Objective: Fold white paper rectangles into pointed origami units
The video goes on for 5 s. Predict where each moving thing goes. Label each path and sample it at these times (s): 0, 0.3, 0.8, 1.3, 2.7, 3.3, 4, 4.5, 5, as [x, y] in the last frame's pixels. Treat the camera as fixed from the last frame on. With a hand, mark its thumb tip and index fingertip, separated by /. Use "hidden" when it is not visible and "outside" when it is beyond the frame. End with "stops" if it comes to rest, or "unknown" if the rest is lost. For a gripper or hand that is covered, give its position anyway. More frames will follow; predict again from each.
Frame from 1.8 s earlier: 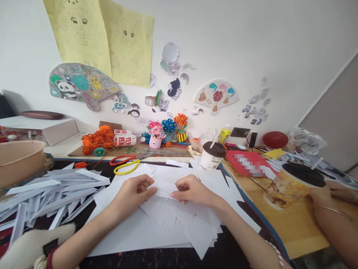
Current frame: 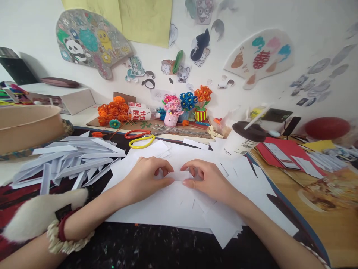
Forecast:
small white paper rectangle: [178, 177] [180, 178] [179, 180] [180, 181] [181, 184] [182, 184] [180, 184] [182, 186] [183, 185]
left hand: [172, 179]/[172, 177] [170, 179]/[172, 180] [169, 175]/[173, 177] [169, 174]/[175, 179] [170, 184]/[174, 186] [172, 185]/[176, 185] [169, 176]/[179, 179] [169, 180]/[178, 187] [173, 186]/[180, 187]
right hand: [185, 182]/[182, 172] [187, 179]/[184, 176] [187, 179]/[182, 176] [190, 175]/[183, 177] [199, 178]/[186, 185] [198, 178]/[186, 183] [191, 177]/[187, 181] [195, 178]/[192, 189] [194, 180]/[196, 193]

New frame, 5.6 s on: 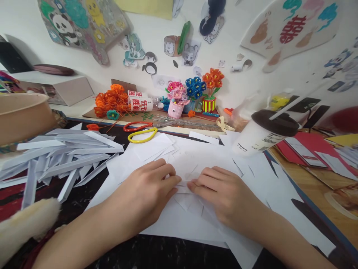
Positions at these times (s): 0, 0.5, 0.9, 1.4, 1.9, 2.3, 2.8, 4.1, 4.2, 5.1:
left hand: [176, 185]/[180, 189] [171, 183]/[177, 186] [165, 186]/[166, 191] [165, 190]/[164, 193] [165, 191]/[169, 194] [162, 191]/[168, 195] [170, 186]/[168, 194] [173, 199]/[172, 203] [170, 198]/[169, 201] [167, 190]/[166, 195]
right hand: [204, 188]/[190, 189] [205, 189]/[192, 192] [202, 186]/[190, 192] [211, 198]/[182, 183] [212, 194]/[186, 185] [222, 189]/[193, 179] [209, 183]/[197, 174] [208, 200]/[201, 197] [205, 201]/[202, 198] [191, 188]/[196, 198]

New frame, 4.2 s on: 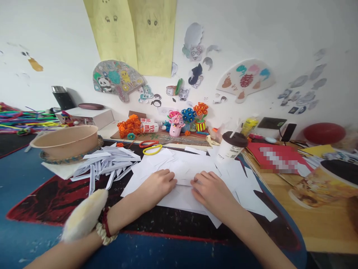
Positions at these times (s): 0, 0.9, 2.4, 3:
small white paper rectangle: [184, 182] [180, 179] [181, 169] [178, 172]
left hand: [172, 186]/[172, 189] [171, 183]/[170, 187] [175, 166]/[177, 171] [170, 170]/[170, 174]
right hand: [194, 188]/[193, 187] [186, 181]/[189, 189] [193, 168]/[188, 172] [184, 171]/[185, 177]

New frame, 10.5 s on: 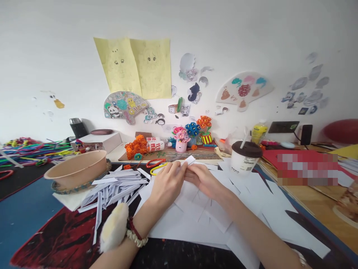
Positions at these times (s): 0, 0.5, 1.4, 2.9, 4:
small white paper rectangle: [186, 166] [181, 181] [181, 180] [186, 189] [196, 168]
left hand: [181, 172]/[186, 164] [183, 167]/[184, 165] [185, 168]/[184, 172] [182, 167]/[179, 180] [190, 173]/[186, 190]
right hand: [186, 165]/[182, 171] [183, 170]/[181, 183] [186, 169]/[187, 171] [188, 170]/[190, 174] [202, 155]/[204, 156]

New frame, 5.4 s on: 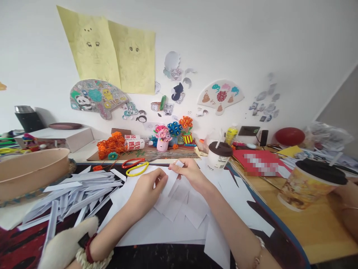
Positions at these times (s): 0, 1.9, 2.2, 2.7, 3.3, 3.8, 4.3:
small white paper rectangle: [172, 178] [177, 169] [170, 174] [173, 174] [173, 169] [170, 172] [167, 172]
left hand: [168, 177]/[166, 185] [169, 180]/[169, 181] [166, 165]/[166, 173] [168, 176]/[167, 183] [167, 169]/[167, 179] [170, 174]/[169, 185] [167, 173]/[166, 164]
right hand: [170, 166]/[170, 171] [166, 169]/[170, 175] [169, 162]/[171, 168] [175, 161]/[178, 165] [174, 159]/[176, 166] [175, 158]/[171, 163] [167, 169]/[172, 175]

